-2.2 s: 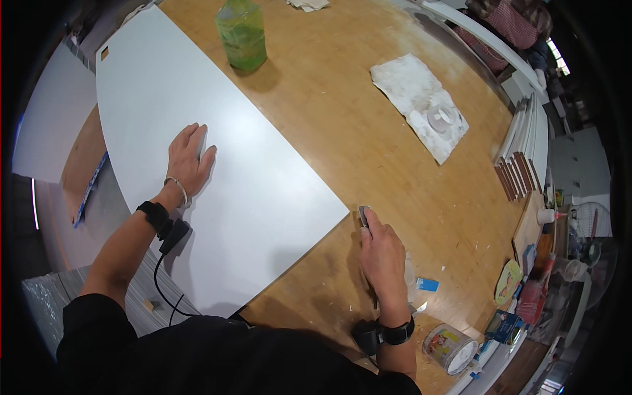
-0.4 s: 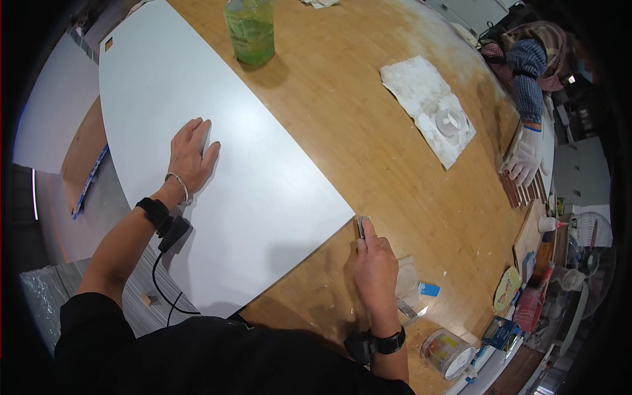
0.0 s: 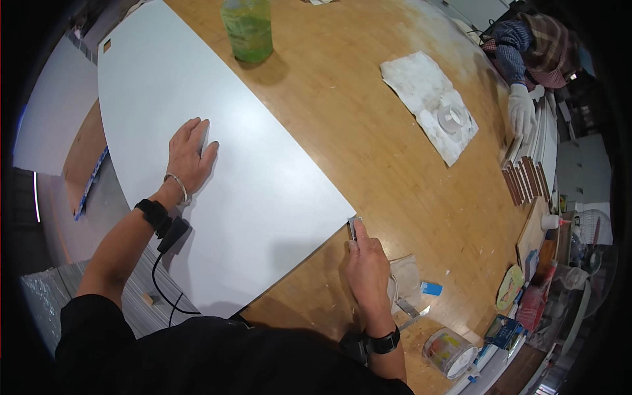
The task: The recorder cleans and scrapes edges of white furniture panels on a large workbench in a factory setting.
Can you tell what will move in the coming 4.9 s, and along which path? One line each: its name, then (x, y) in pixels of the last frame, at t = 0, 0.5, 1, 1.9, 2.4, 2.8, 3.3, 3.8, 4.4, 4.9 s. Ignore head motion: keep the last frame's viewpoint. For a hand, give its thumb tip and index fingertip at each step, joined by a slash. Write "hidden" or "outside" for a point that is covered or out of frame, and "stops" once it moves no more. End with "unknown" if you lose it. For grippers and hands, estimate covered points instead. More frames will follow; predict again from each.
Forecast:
utility knife: (354, 234) (365, 235) (354, 232) (361, 210) (361, 209) (393, 252) (398, 328) (392, 354) stops
folded beige cloth: (404, 281) (404, 281) (404, 281) (404, 281) (404, 281) (404, 281) (404, 281) (404, 281) (397, 288) (383, 276)
left hand: (210, 147)/(202, 123) (211, 147)/(203, 123) (210, 147)/(202, 122) (211, 145)/(205, 122) (213, 144)/(205, 120) (211, 145)/(203, 122) (218, 140)/(209, 117) (233, 150)/(224, 124) (236, 133)/(229, 111) (228, 128)/(221, 108)
right hand: (351, 245)/(359, 221) (361, 244)/(371, 221) (356, 242)/(357, 223) (365, 210)/(356, 194) (360, 210)/(348, 198) (390, 255)/(388, 239) (397, 328)/(401, 318) (389, 320)/(411, 312) (384, 268)/(401, 259) (358, 264)/(378, 252)

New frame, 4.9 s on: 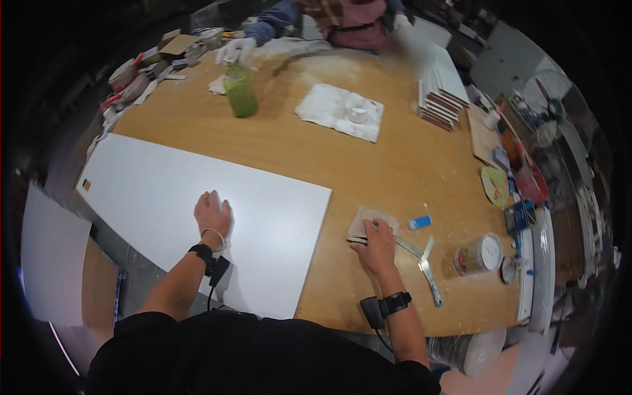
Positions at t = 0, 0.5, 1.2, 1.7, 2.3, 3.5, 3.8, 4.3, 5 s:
folded beige cloth: (372, 227) (244, 257) (246, 193) (276, 274) (275, 295) (197, 241) (146, 188) (114, 144) (97, 157)
left hand: (225, 203)/(213, 192) (234, 213)/(224, 200) (180, 204)/(177, 188) (176, 199)/(182, 184) (173, 158)/(172, 142) (153, 188)/(153, 173) (104, 210)/(95, 208) (108, 214)/(116, 223) (110, 226)/(115, 230)
right hand: (360, 242)/(367, 224) (250, 270)/(245, 246) (249, 203)/(260, 180) (282, 284)/(304, 269) (294, 291)/(316, 290) (222, 253)/(228, 233) (284, 226)/(300, 231) (119, 146)/(122, 136) (107, 162)/(104, 155)

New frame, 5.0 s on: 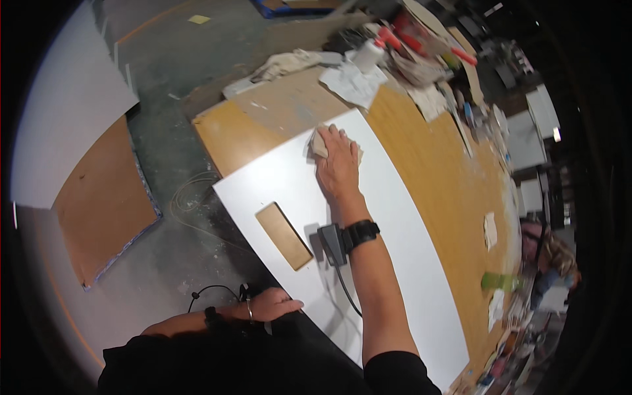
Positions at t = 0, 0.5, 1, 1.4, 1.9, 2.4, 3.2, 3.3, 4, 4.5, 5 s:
large white panel with rectangular cutout: (380, 286) (380, 286) (380, 286) (380, 286) (404, 326) (429, 380) (482, 319) (480, 315) (412, 321) (402, 316) (418, 335)
folded beige cloth: (332, 146) (426, 361) (310, 346) (326, 380) (338, 376) (362, 384) (398, 394) (398, 394) outside (420, 378) (430, 392)
left hand: (298, 306)/(296, 306) (294, 322)/(304, 316) (290, 325)/(300, 325) (362, 362)/(389, 360) (377, 367)/(396, 363) (448, 393)/(459, 392) (530, 282)/(525, 265) (527, 276)/(521, 258) (463, 264)/(453, 249) (445, 259)/(432, 243) (447, 278)/(456, 267)
right hand: (322, 155)/(323, 131) (425, 356)/(428, 361) (322, 362)/(326, 345) (324, 384)/(327, 374) (336, 379)/(341, 373) (368, 387)/(367, 383) (399, 394)/(401, 389) (400, 394)/(402, 390) outside (411, 379)/(427, 375) (424, 394)/(434, 390)

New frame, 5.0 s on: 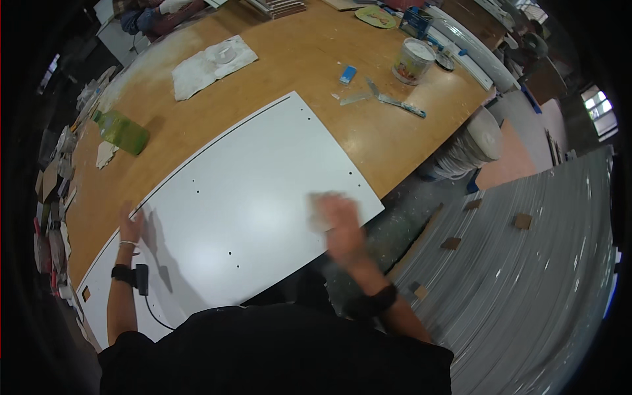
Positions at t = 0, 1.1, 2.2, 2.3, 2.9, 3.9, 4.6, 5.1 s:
folded beige cloth: (326, 210) (290, 101) (243, 225) (258, 205) (169, 239) (167, 243) (178, 242) (178, 242)
narrow white grooved panel: hidden hidden (151, 36) (151, 36) (151, 36) (151, 36) (151, 36) (192, 79)
left hand: (140, 212)/(129, 202) (186, 205)/(176, 190) (177, 221)/(167, 208) (168, 229)/(157, 216) (148, 262)/(137, 250) (146, 264)/(135, 249) (180, 155)/(183, 157) (182, 137)/(186, 138)
right hand: (328, 222)/(322, 201) (285, 108)/(285, 91) (252, 237)/(237, 215) (264, 215)/(254, 191) (181, 251)/(162, 237) (178, 256)/(161, 248) (297, 135)/(293, 127) (384, 96)/(390, 96)

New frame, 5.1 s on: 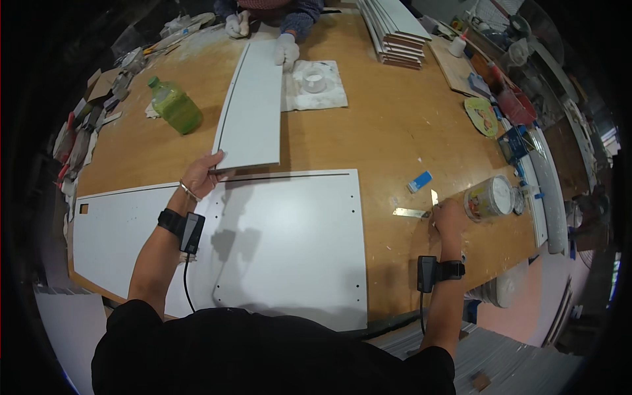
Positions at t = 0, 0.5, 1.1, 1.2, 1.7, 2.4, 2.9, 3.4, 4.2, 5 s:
narrow white grooved panel: (252, 101) (224, 200) (251, 195) (253, 196) stops
thin metal scraper blade: (434, 200) (352, 204) (258, 278) (256, 271) (246, 282) (251, 279) (259, 284) (258, 296) (243, 274) (251, 282)
left hand: (220, 152)/(224, 154) (238, 269)/(235, 274) (255, 227)/(245, 197) stops
right hand: (436, 207)/(441, 208) (364, 212)/(362, 204) (275, 274)/(270, 272) (273, 269)/(267, 267) (262, 270)/(257, 271) (268, 267)/(262, 269) (275, 273)/(270, 275) (271, 281)/(265, 282) (262, 271)/(256, 272) (269, 270)/(262, 272)

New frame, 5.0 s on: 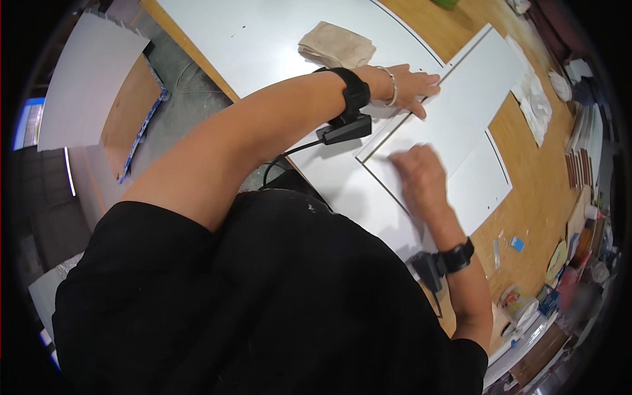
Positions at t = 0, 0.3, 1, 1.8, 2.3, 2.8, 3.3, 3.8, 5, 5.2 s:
narrow white grooved panel: (457, 112) (457, 112) (457, 112) (457, 112) (457, 112) (465, 106) (486, 103) (507, 65) hidden hidden
thin metal scraper blade: (389, 159) (433, 159) (415, 141) (386, 144) (386, 160) (445, 241) (430, 213) (462, 217) (442, 217) (443, 215)
left hand: (419, 118)/(433, 91) (417, 115)/(433, 87) (418, 114)/(433, 86) (420, 118)/(433, 90) (421, 120)/(435, 91) (407, 115)/(407, 83) (409, 115)/(395, 94) (431, 90)/(413, 90) (424, 110)/(428, 104) (407, 101)/(407, 94)
right hand: (405, 166)/(398, 161) (441, 173)/(441, 165) (416, 157)/(412, 153) (401, 153)/(400, 149) (389, 173)/(384, 169) (447, 240)/(443, 241) (432, 213)/(427, 211) (466, 216)/(462, 216) (446, 218)/(445, 215) (448, 216)/(447, 214)

